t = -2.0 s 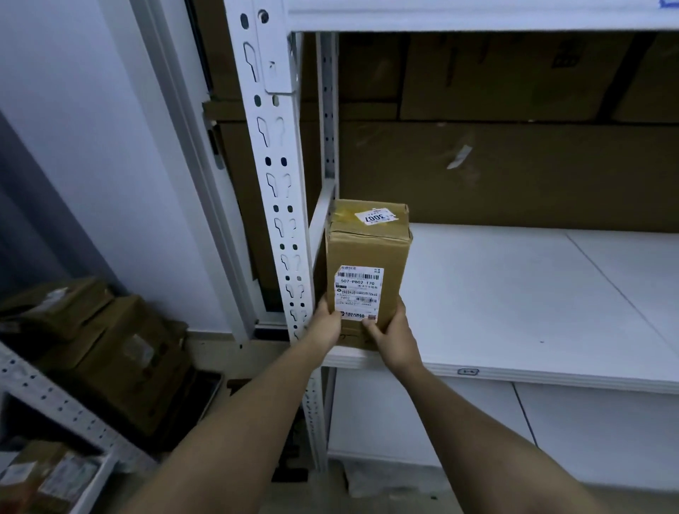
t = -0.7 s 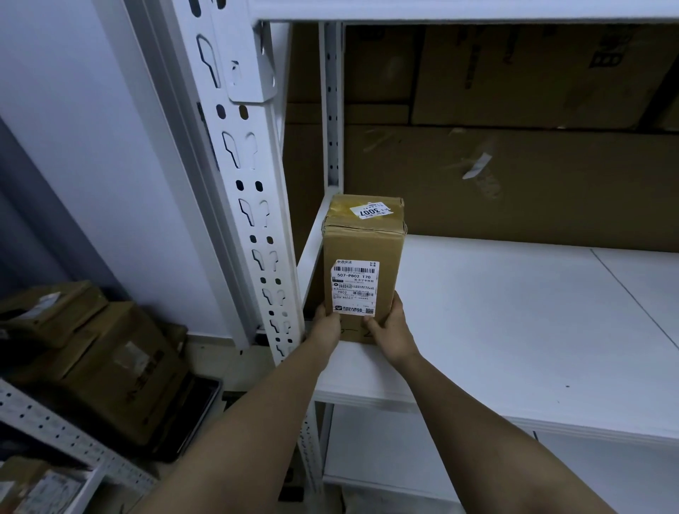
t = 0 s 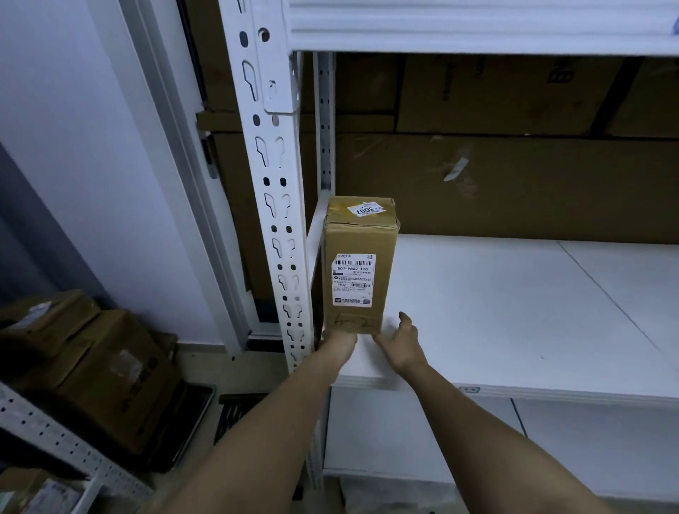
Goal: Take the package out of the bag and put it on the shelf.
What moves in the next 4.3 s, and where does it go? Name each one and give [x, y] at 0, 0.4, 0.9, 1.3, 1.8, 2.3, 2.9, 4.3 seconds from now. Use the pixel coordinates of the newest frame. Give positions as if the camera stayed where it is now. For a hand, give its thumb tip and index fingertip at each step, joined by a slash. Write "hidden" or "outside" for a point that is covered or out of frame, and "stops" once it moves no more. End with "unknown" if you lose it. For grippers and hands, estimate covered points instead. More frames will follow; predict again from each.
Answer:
left hand: [352, 332]/[343, 334] [407, 364]/[412, 370] [661, 445]/[669, 465] outside outside outside outside outside
right hand: [373, 329]/[400, 312] [443, 365]/[437, 371] outside outside outside outside outside outside

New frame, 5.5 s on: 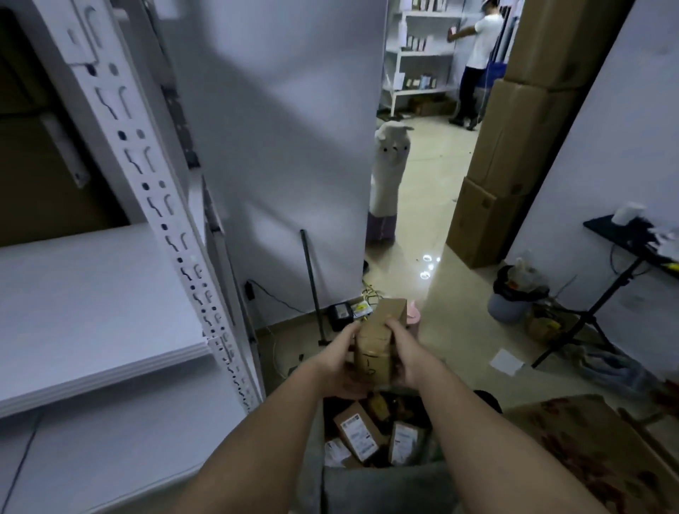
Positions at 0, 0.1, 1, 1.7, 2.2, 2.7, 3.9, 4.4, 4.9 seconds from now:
long narrow cardboard box: [379, 339] [380, 343] [234, 352] outside hidden hidden outside outside outside
left hand: [366, 323]/[378, 350] [361, 326]/[375, 347] [188, 395]/[208, 380] unknown
right hand: [378, 314]/[365, 342] [383, 321]/[369, 346] [248, 344]/[260, 342] outside unknown

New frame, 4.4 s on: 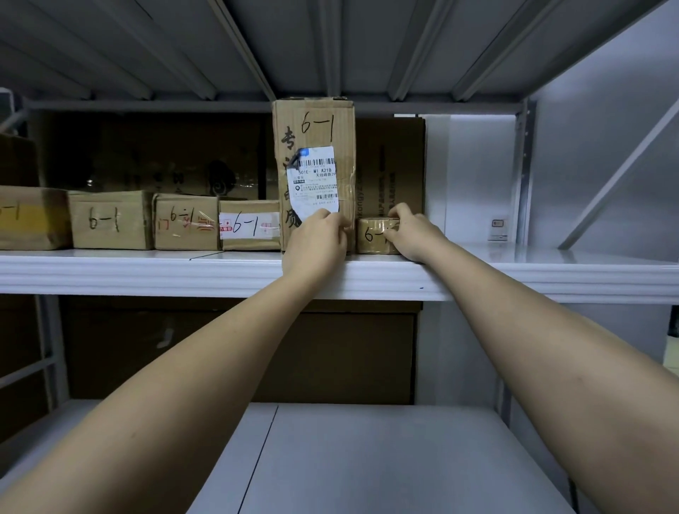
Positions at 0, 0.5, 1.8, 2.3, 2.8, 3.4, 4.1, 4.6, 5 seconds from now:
left hand: [335, 224]/[345, 218] [334, 225]/[345, 223] [462, 344]/[452, 318] outside outside outside outside outside outside
right hand: [385, 227]/[390, 212] [390, 229]/[387, 213] [542, 340]/[525, 325] outside outside outside outside outside outside

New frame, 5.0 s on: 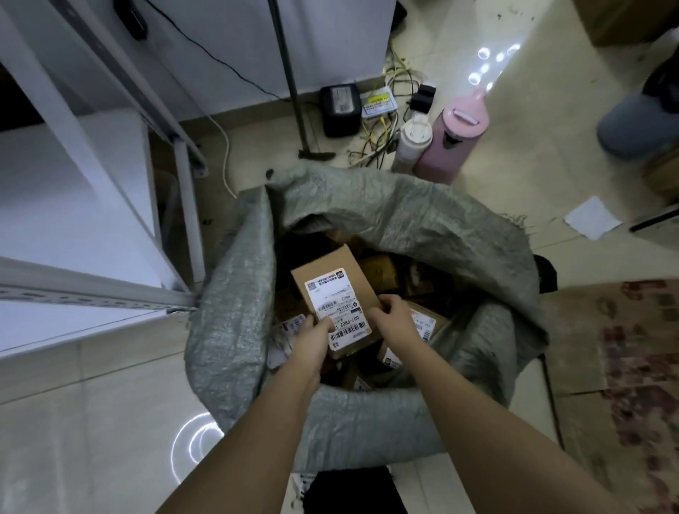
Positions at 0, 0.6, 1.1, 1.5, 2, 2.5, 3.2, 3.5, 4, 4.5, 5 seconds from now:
small cardboard box with 4012 sticker: [337, 301] [364, 261] hidden hidden hidden hidden hidden hidden hidden hidden hidden
left hand: [331, 329]/[333, 316] [305, 220]/[322, 243] unknown
right hand: [366, 310]/[375, 298] [441, 196]/[399, 225] unknown

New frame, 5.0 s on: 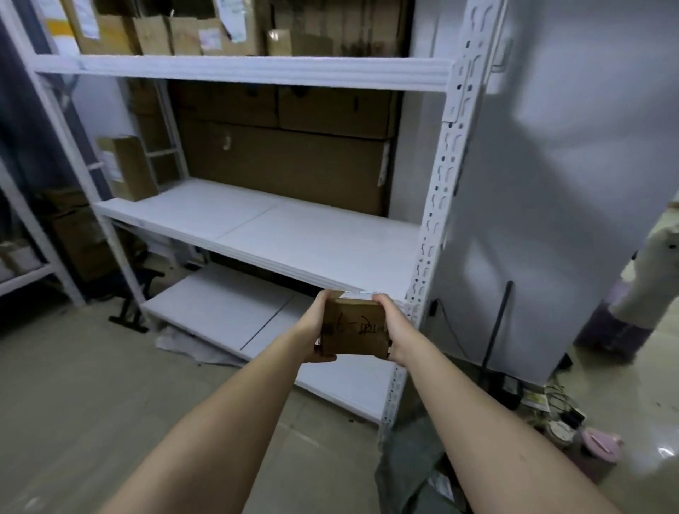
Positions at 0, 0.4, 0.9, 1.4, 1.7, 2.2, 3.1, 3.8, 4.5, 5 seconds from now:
small cardboard box with 4012 sticker: [354, 325] [259, 292] [211, 241] [171, 215] [139, 205] [125, 200] [143, 200] [154, 200] [166, 197] [167, 196]
left hand: [340, 293]/[347, 321] [225, 257]/[231, 280] [174, 210]/[184, 226] [134, 185]/[146, 199] [98, 174]/[114, 192] [80, 178]/[96, 188] [97, 176]/[108, 185] [110, 181]/[119, 189] [120, 183]/[129, 190] [120, 183]/[129, 193]
right hand: [370, 294]/[360, 313] [260, 257]/[264, 279] [211, 208]/[212, 227] [176, 194]/[171, 204] [131, 181]/[135, 192] [109, 181]/[120, 190] [125, 188]/[141, 194] [133, 190]/[145, 195] [148, 186]/[159, 192] [147, 183]/[159, 190]

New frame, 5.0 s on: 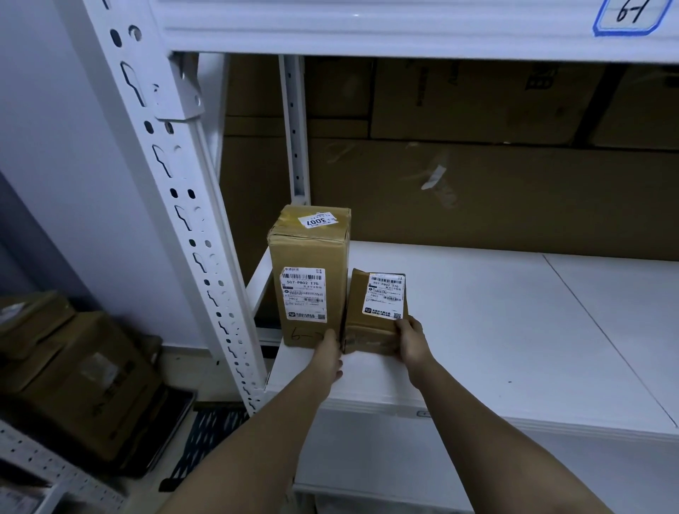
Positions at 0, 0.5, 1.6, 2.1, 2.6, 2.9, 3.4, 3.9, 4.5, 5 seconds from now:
left hand: [333, 331]/[342, 342] [356, 359]/[360, 363] outside outside outside outside outside outside outside outside
right hand: [397, 315]/[401, 316] [429, 351]/[422, 359] outside outside outside outside outside outside outside outside

